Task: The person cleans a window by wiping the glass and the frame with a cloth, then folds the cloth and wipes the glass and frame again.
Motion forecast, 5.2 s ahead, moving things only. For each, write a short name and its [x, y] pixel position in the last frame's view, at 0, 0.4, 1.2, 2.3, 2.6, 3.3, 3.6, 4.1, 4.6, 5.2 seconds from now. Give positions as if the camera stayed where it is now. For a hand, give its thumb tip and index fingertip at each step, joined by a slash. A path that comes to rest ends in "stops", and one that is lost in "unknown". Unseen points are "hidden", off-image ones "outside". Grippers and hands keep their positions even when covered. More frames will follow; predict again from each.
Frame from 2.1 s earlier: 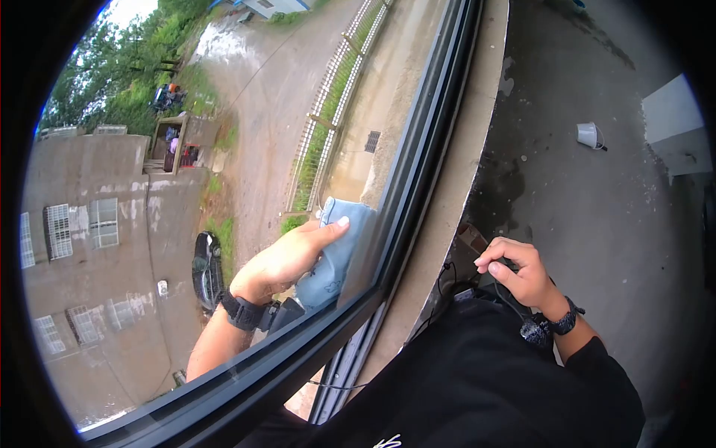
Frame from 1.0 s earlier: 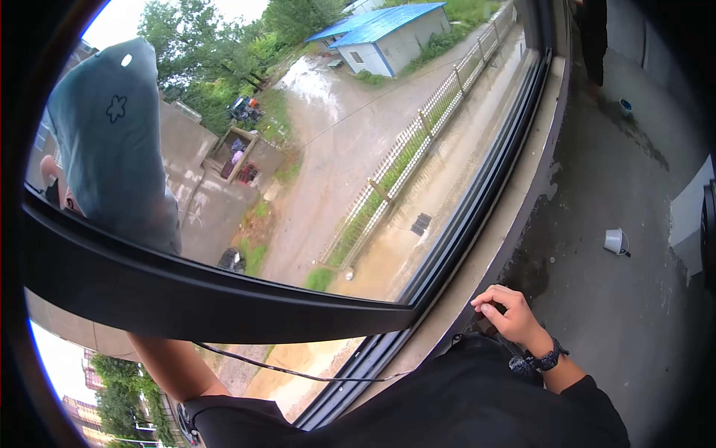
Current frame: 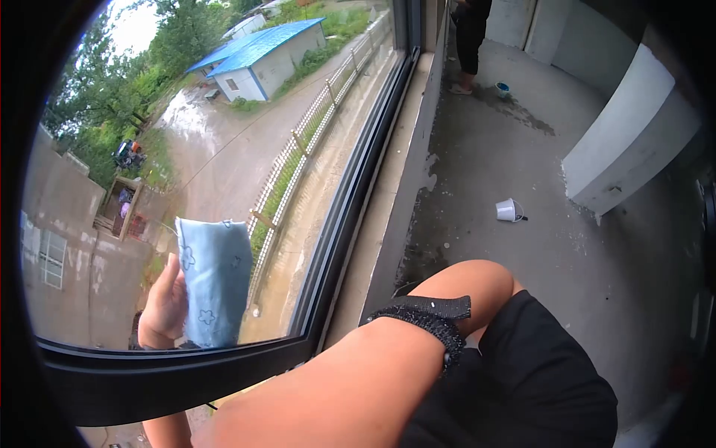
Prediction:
light blue flower-patterned cloth: [216, 280] [264, 290] [158, 175] [203, 90] [303, 234] [312, 155] [309, 187] [126, 196] [167, 405] [313, 402]
left hand: [170, 254]/[216, 258] [248, 268]/[272, 282] [113, 128]/[164, 133] [162, 71]/[216, 64] [301, 220]/[317, 229] [303, 136]/[329, 145] [295, 178]/[321, 177] [82, 252]/[117, 191] [155, 421]/[155, 392] [303, 405]/[262, 398]
right hand: outside [356, 329]/[333, 338] [395, 307]/[385, 310] [406, 323]/[396, 322] [407, 321]/[397, 319] [393, 314]/[381, 313] [395, 312]/[384, 312] [365, 324]/[357, 326] [324, 396]/[319, 400] [317, 382]/[290, 386]

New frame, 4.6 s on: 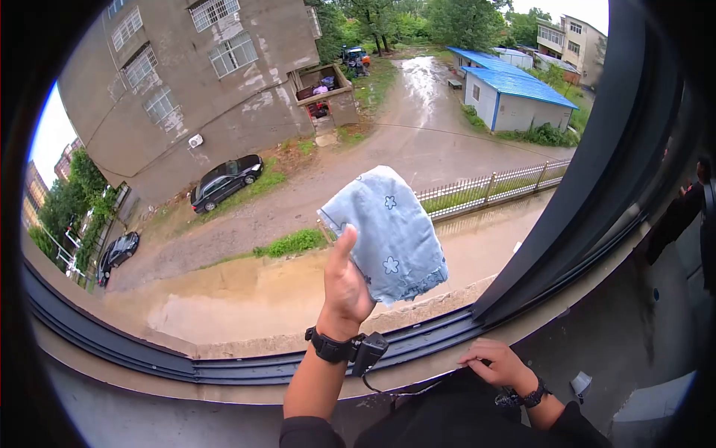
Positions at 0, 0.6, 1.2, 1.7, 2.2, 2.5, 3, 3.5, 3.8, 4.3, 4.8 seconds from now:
light blue flower-patterned cloth: [388, 235] [493, 357] [699, 266] [648, 136] hidden [650, 82] [652, 115] hidden [686, 128] [549, 268] [673, 161]
dark-framed sliding glass window sash: [632, 123] [632, 123] [626, 106] [627, 90] [630, 79] [648, 114] [626, 100] [581, 76] [560, 73] [597, 86] [575, 75]
left hand: [354, 228]/[379, 214] [488, 353]/[482, 319] [512, 231]/[439, 193] [516, 234]/[453, 201] [523, 233]/[464, 201] [542, 234]/[496, 211] [503, 227]/[454, 200] [454, 250]/[416, 231] [397, 255]/[371, 235] [449, 236]/[414, 218] [399, 246]/[382, 228]
right hand: [472, 363]/[464, 362] [503, 347]/[477, 332] unknown

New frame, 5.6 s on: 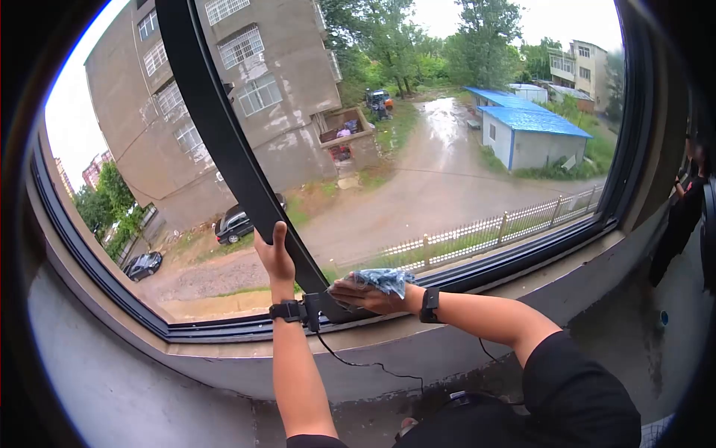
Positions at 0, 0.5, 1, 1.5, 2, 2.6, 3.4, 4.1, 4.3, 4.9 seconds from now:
light blue flower-patterned cloth: [375, 282] [371, 141] outside [614, 45] outside [554, 11] [358, 223] [588, 145] [619, 161] [401, 225]
dark-framed sliding glass window sash: [420, 118] [397, 87] [412, 76] [403, 65] [409, 67] [418, 91] [420, 134] [440, 117] [427, 119] [402, 143]
left hand: [278, 222]/[274, 213] [279, 225]/[275, 219] [266, 229]/[272, 225] [244, 243]/[250, 238] [275, 234]/[276, 227] [256, 232]/[263, 227] [274, 225]/[274, 219] [231, 243]/[245, 235] [219, 251]/[236, 242] [260, 236]/[264, 227]
right hand: [362, 296]/[335, 295] outside outside [610, 42]/[613, 40] unknown

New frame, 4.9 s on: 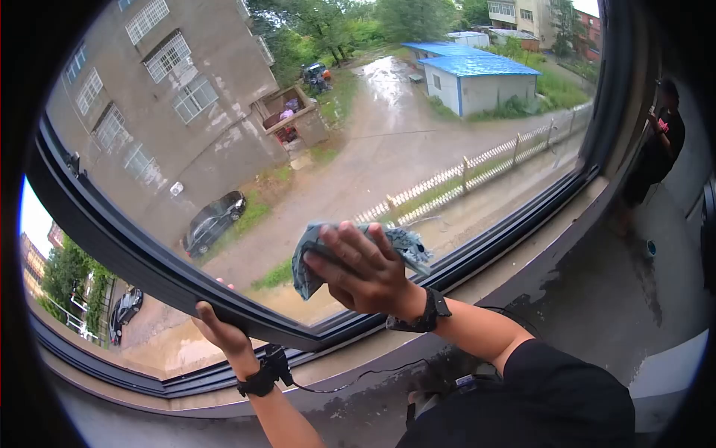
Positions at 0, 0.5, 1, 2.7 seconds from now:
light blue flower-patterned cloth: [352, 253] [412, 259] [568, 166] hidden
dark-framed sliding glass window sash: [336, 129] [344, 139] [384, 128] [319, 85]
left hand: [195, 305]/[201, 282] [201, 302]/[211, 278] [159, 325]/[175, 296] [215, 293]/[218, 268]
right hand: [334, 273]/[313, 248] [400, 265]/[388, 247] [567, 169]/[576, 153] unknown

